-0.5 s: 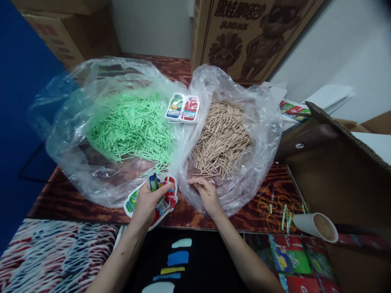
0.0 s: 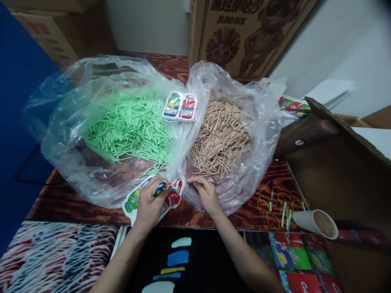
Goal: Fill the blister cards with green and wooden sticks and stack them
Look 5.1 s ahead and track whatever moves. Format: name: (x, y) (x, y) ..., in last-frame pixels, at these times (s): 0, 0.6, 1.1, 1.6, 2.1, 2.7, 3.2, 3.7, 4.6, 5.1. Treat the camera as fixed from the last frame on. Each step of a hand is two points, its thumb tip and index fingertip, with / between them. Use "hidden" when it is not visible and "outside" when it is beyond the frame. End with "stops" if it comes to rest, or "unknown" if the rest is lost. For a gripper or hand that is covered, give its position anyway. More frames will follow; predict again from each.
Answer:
green and red bottle-print blister card: (167, 192) (163, 191) (161, 187) (164, 190) (168, 194) (172, 196) (170, 196) (160, 187) (125, 190) (98, 177)
small bunch of wooden sticks: hidden hidden hidden (216, 165) (211, 164) (186, 174) (179, 179) (169, 173) hidden hidden
left hand: (171, 186)/(170, 191) (169, 186)/(165, 186) (164, 183)/(163, 186) (166, 185)/(165, 189) (170, 188)/(170, 193) (176, 191)/(174, 194) (175, 191)/(174, 190) (160, 182)/(162, 181) (122, 185)/(125, 188) (92, 174)/(94, 176)
right hand: (195, 182)/(188, 182) (194, 182)/(188, 183) (194, 181)/(189, 182) (212, 168)/(207, 168) (210, 161)/(210, 163) (185, 163)/(183, 168) (176, 184)/(174, 185) (176, 175)/(170, 161) (154, 186)/(143, 181) (164, 172)/(163, 175)

